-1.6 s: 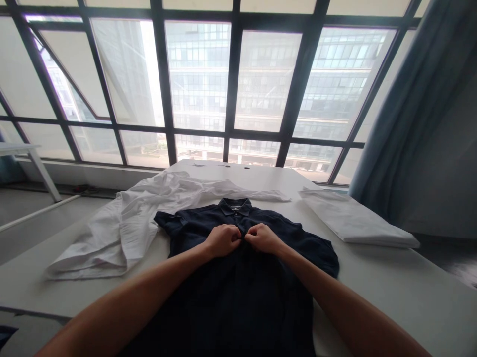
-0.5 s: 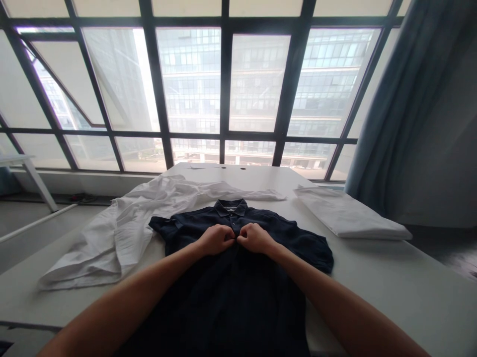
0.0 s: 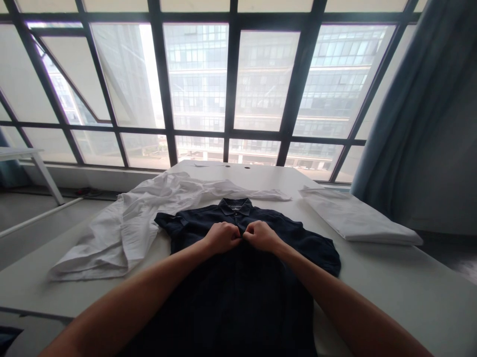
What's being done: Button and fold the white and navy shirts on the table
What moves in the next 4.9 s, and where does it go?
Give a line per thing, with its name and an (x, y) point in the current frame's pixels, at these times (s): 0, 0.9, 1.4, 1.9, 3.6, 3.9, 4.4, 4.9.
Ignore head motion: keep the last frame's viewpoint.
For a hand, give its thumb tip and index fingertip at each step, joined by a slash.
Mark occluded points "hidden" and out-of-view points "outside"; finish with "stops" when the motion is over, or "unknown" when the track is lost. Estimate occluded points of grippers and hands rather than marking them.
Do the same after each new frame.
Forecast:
navy short-sleeved shirt: (237, 276) (237, 275) (237, 276) (236, 275) (236, 273) (199, 269) (148, 214) (145, 216)
left hand: (239, 240)/(238, 241) (235, 239)/(234, 240) (240, 245)/(235, 250) (241, 232)/(239, 233) (206, 228)/(203, 224) (151, 206)/(159, 210) (135, 136)/(127, 120) unknown
right hand: (246, 236)/(247, 240) (256, 239)/(258, 241) (240, 230)/(244, 232) (245, 229)/(244, 232) (290, 236)/(295, 229) (289, 252)/(287, 248) (235, 173)/(236, 160) (251, 231)/(249, 220)

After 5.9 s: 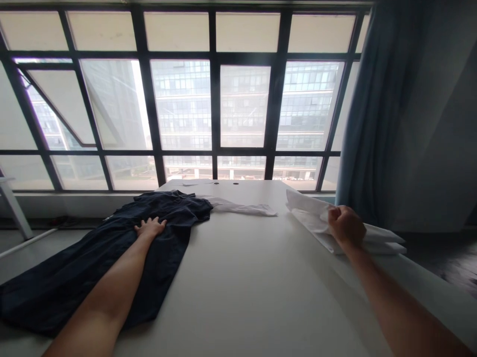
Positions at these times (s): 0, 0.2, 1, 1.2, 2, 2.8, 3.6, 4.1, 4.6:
white long-sleeved shirt: (339, 218) (326, 209) (232, 262) (225, 266) (230, 292) (230, 311) (231, 307) (238, 304) (234, 303)
left hand: (166, 219)/(157, 217) (166, 218)/(157, 217) (185, 217)/(180, 217) (211, 243)/(208, 234) (184, 213)/(193, 218) (214, 275)/(208, 277) (228, 285)/(227, 282) (227, 279)/(223, 278) unknown
right hand: (332, 209)/(330, 211) (297, 209)/(293, 212) (264, 242)/(265, 234) (258, 244)/(257, 237) (264, 241)/(261, 244) (258, 262)/(253, 263) (251, 257)/(254, 256) (286, 219)/(283, 216) (253, 260)/(251, 256)

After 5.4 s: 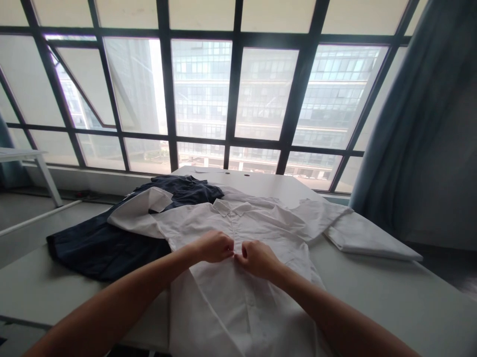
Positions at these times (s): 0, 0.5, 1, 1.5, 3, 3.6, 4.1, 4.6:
left hand: (230, 253)/(229, 255) (236, 254)/(235, 252) (239, 255)/(240, 256) (238, 256)/(241, 257) (240, 241)/(237, 239) (238, 241)/(236, 244) (234, 240)/(234, 244) (204, 216)/(200, 211)
right hand: (237, 255)/(243, 259) (240, 250)/(243, 257) (242, 250)/(244, 255) (247, 253)/(248, 256) (246, 237)/(248, 243) (246, 241)/(245, 246) (257, 235)/(258, 239) (289, 227)/(288, 223)

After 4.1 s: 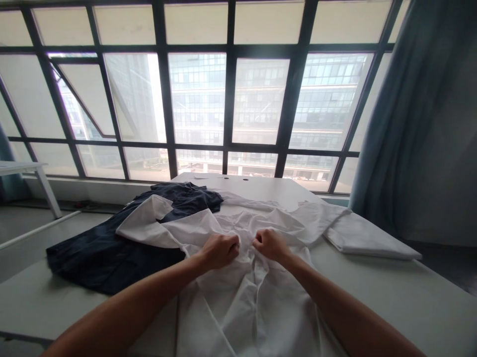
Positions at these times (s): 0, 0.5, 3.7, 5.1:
white long-sleeved shirt: (246, 276) (251, 274) (154, 217) (144, 227)
white long-sleeved shirt: (367, 237) (367, 237) (354, 225) (258, 243)
left hand: (234, 245)/(234, 249) (204, 222)/(199, 217) (204, 226)/(206, 216) (223, 244)/(230, 222)
right hand: (257, 240)/(258, 244) (288, 230)/(287, 226) (332, 225)/(329, 229) (282, 232)/(281, 221)

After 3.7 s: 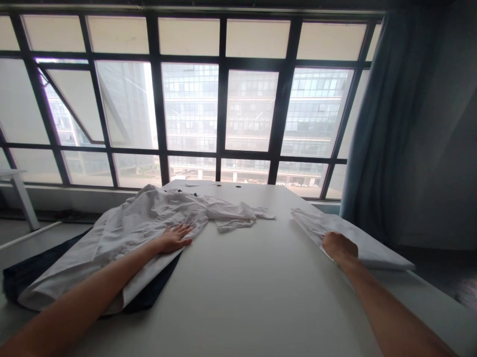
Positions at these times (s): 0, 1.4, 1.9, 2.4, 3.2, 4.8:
white long-sleeved shirt: (130, 233) (103, 251) stops
white long-sleeved shirt: (347, 235) (247, 261) (244, 264) (238, 264) (221, 328) (236, 305)
folded white shirt: hidden (314, 242) (319, 233) (324, 224) stops
left hand: (192, 239)/(194, 228) (210, 260)/(218, 235) (205, 259)/(216, 235) (202, 252)/(211, 235) (192, 253)/(197, 258) (223, 319)/(231, 289)
right hand: (324, 235)/(322, 239) (274, 244)/(273, 232) unknown

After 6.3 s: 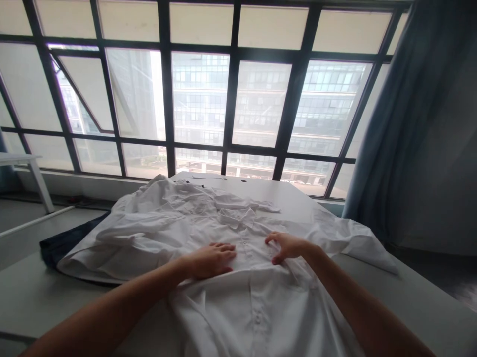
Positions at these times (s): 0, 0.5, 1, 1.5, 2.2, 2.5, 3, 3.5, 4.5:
left hand: (232, 271)/(239, 257) (247, 286)/(251, 270) (245, 250)/(245, 253) (245, 250)/(244, 255) (235, 243)/(232, 249) (239, 246)/(236, 252) (236, 235)/(232, 243) (230, 227)/(227, 236) (246, 262)/(239, 270)
right hand: (275, 266)/(265, 246) (251, 247)/(255, 253) (248, 245)/(250, 250) (250, 249)/(252, 253) (273, 249)/(275, 255) (258, 252)/(273, 261) (248, 273)/(268, 281) (247, 259)/(255, 267) (254, 262)/(256, 266)

